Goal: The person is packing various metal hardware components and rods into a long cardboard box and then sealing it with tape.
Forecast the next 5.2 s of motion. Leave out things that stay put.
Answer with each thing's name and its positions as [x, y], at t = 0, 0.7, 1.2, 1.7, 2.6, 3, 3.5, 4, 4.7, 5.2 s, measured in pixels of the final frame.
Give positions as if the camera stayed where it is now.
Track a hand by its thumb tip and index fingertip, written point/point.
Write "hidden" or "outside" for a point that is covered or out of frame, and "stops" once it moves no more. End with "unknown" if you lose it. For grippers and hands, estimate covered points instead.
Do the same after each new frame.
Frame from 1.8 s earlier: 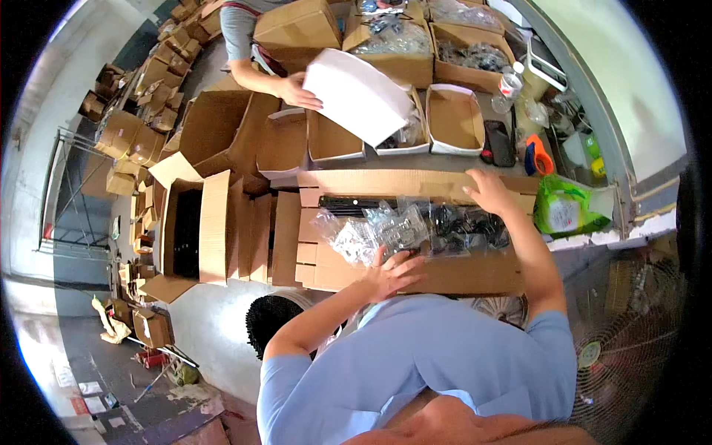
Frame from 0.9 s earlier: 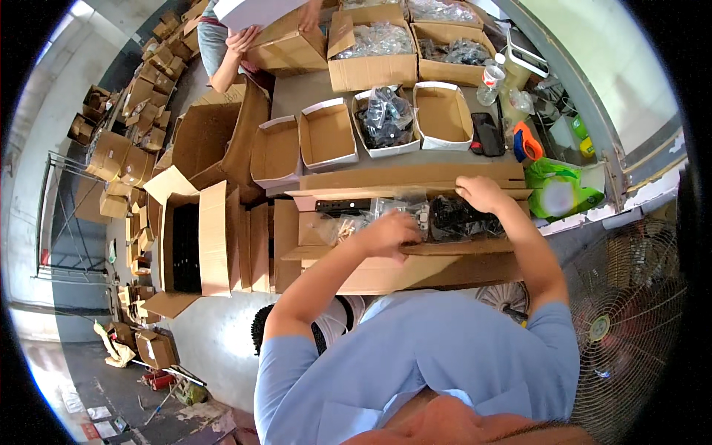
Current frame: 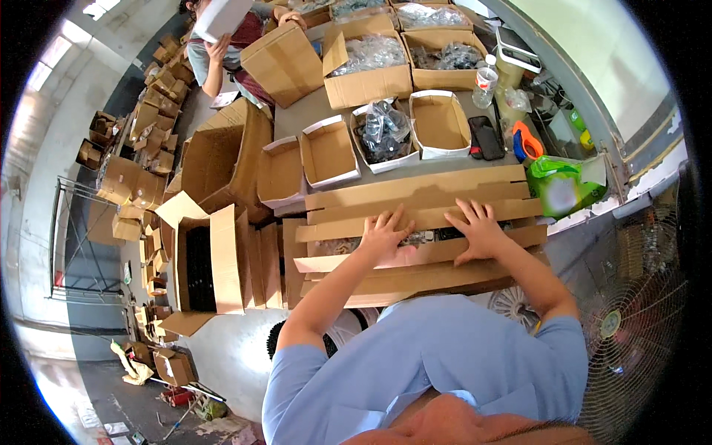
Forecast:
long cardboard box: [423, 237] [423, 236] [426, 230] [429, 227] [428, 230] [425, 234] [422, 234] [429, 235] [416, 231] [404, 233]
orange and blue tape dispenser: [525, 142] [525, 142] [525, 142] [525, 142] [528, 126] [497, 201] [497, 210] [498, 285] [487, 282] [382, 225]
left hand: [412, 249]/[413, 225] [408, 254]/[412, 217] [403, 259]/[411, 216] [399, 257]/[407, 222] [438, 263]/[450, 231] [461, 253]/[475, 222] [467, 254]/[476, 226] [462, 253]/[473, 224] [435, 257]/[450, 217] [368, 261]/[371, 238]
right hand: [458, 256]/[449, 218] [459, 257]/[445, 223] [460, 253]/[445, 214] [489, 247]/[478, 203] [521, 144]/[529, 130] [489, 183]/[485, 184] [489, 191]/[494, 195] [497, 277]/[494, 259] [485, 268]/[483, 263] [372, 204]/[384, 207]

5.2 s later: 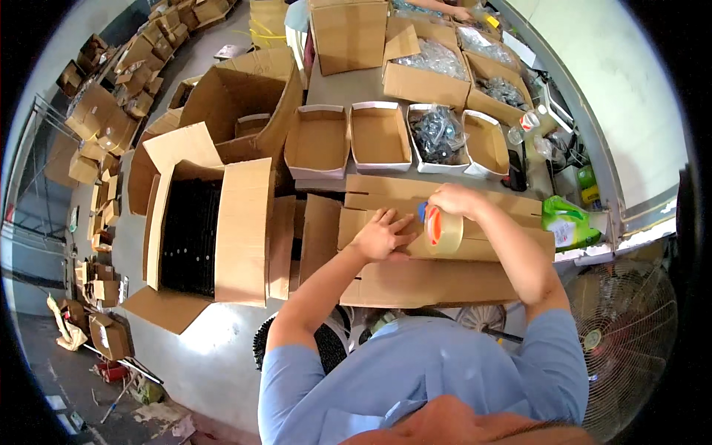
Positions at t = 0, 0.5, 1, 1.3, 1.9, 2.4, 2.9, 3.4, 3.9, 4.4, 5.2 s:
long cardboard box: [451, 237] [451, 236] [452, 235] [445, 230] [432, 225] [438, 230] [442, 233] [435, 234] [446, 229] [459, 236] [451, 262]
orange and blue tape dispenser: [437, 225] [433, 299] [478, 228] [477, 252] [477, 252] [477, 252] [420, 229] [385, 229] [432, 229] [515, 235] [485, 272]
left hand: [406, 258]/[413, 234] [406, 255]/[414, 231] [431, 255]/[447, 213] [419, 257]/[426, 224] [371, 223]/[360, 233] [368, 218]/[362, 224] [362, 213]/[360, 220] [351, 213]/[361, 218] [352, 230]/[338, 223] [389, 224]/[360, 205] [481, 246]/[487, 230]
right hand: [430, 201]/[435, 207] [433, 281]/[430, 271] [468, 249]/[470, 230] [441, 218]/[437, 198] [357, 212]/[359, 211] [385, 203]/[382, 185] [436, 256]/[426, 220] [407, 237]/[384, 210] [439, 232]/[417, 219] [524, 244]/[504, 233] [492, 271]/[508, 267]

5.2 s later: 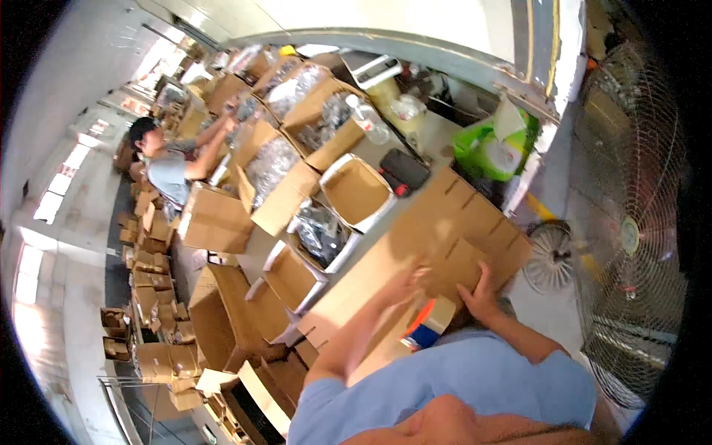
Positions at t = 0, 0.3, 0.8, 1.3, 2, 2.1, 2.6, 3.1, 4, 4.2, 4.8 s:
long cardboard box: [409, 320] [406, 315] [409, 312] [404, 320] [415, 325] [414, 324] [407, 337] [409, 334] [455, 416] [462, 433] outside
orange and blue tape dispenser: [427, 324] [427, 324] [427, 324] [418, 326] [479, 242] [475, 245] [472, 217] [457, 227] stops
left hand: [426, 284]/[426, 258] [466, 278]/[473, 249] [468, 266]/[456, 254] [467, 269]/[465, 264] [463, 273]/[459, 265] [463, 277]/[461, 266] [483, 287]/[469, 271] [355, 369]/[329, 373] outside outside outside
right hand: [460, 286]/[479, 262] [459, 282]/[473, 261] [462, 282]/[480, 267] [425, 327]/[419, 305] [484, 237]/[487, 224] [477, 244]/[480, 228] [470, 217]/[482, 209] [464, 258]/[466, 247] [446, 303]/[441, 298] [429, 354]/[424, 347] outside

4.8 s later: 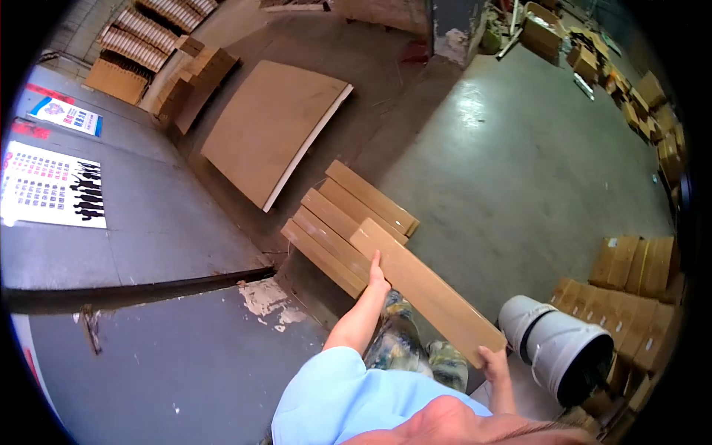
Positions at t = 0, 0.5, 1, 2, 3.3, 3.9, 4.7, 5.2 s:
long cardboard box: [428, 291] [358, 206] [358, 203] [358, 203] hidden hidden hidden hidden
bunch of thin black rods: hidden hidden hidden hidden hidden [583, 337] hidden outside
left hand: [377, 249]/[388, 249] [354, 208]/[356, 213] [370, 295]/[366, 297] [409, 284]/[407, 273] [576, 351]/[574, 340] [585, 343]/[579, 337] unknown
right hand: [480, 350]/[489, 333] [379, 227]/[397, 222] [418, 296]/[427, 292] [452, 370]/[455, 369] [459, 407]/[456, 406] [469, 424]/[468, 422] unknown

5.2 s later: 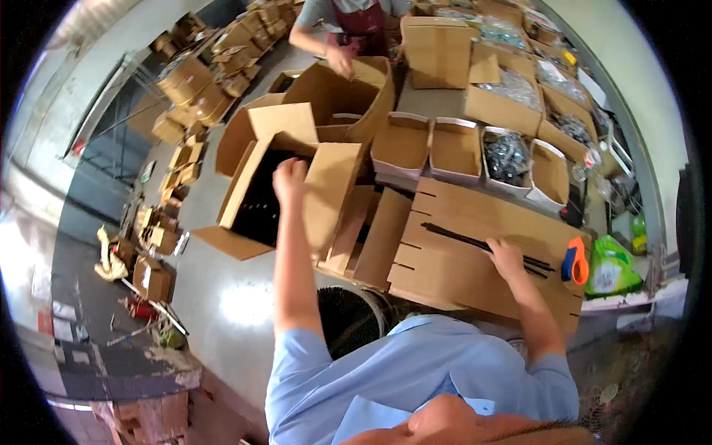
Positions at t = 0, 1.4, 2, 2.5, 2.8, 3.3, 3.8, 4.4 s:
orange and blue tape dispenser: [575, 263] [575, 263] [575, 263] [575, 263] [575, 263] [575, 263] [575, 263] [590, 232]
bunch of thin black rods: [487, 247] [473, 239] [471, 240] [486, 239] [482, 241] [484, 240] [485, 241] [510, 251]
flat black metal rails: [285, 167] [508, 240] [503, 241] [502, 237] [493, 237] [500, 237] stops
left hand: [300, 166]/[293, 162] [429, 226]/[426, 214] [429, 240]/[426, 216] [439, 236]/[434, 217] [434, 237]/[433, 219] stops
right hand: [484, 253]/[489, 241] [498, 262]/[511, 247] [499, 263]/[514, 249] [514, 260]/[528, 245] [518, 262]/[530, 251] [517, 261]/[529, 250] [518, 262]/[529, 251] [576, 254]/[576, 241]

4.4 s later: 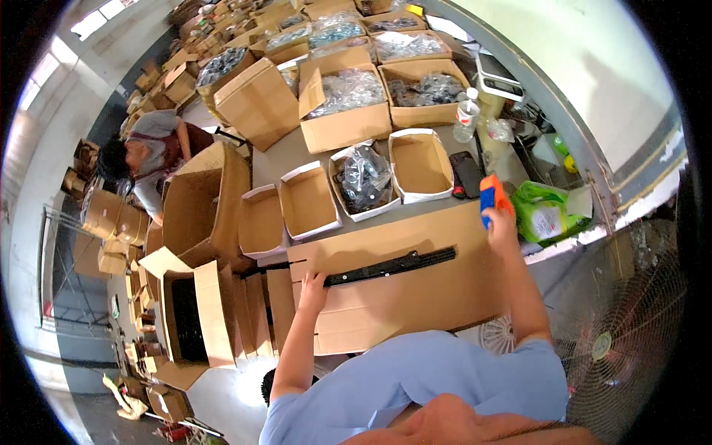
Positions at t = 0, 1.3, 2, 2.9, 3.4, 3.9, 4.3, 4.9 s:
orange and blue tape dispenser: [493, 200] [516, 170] stops
clear bag of dark hardware: hidden [381, 160] [479, 257] [478, 254] [481, 253] [480, 249] stops
small bag of metal brackets: hidden [349, 184] [423, 196] [467, 260] [466, 258] [462, 260] [461, 263] [467, 266]
clear bag of black rollers: hidden hidden hidden [352, 187] [378, 192] [439, 254] [433, 255] [430, 249]
left hand: [327, 289]/[327, 274] [365, 203]/[358, 186] [411, 213]/[412, 211] [362, 203]/[355, 183] [379, 196]/[364, 195] [440, 272]/[444, 256] [445, 288]/[453, 255] [459, 262]/[471, 243]
right hand: [492, 224]/[485, 213] [385, 159]/[389, 160] [490, 252]/[487, 248] [471, 263]/[481, 238] [468, 269]/[476, 241] [470, 264]/[473, 239] [468, 263]/[470, 239] [474, 261]/[480, 256]

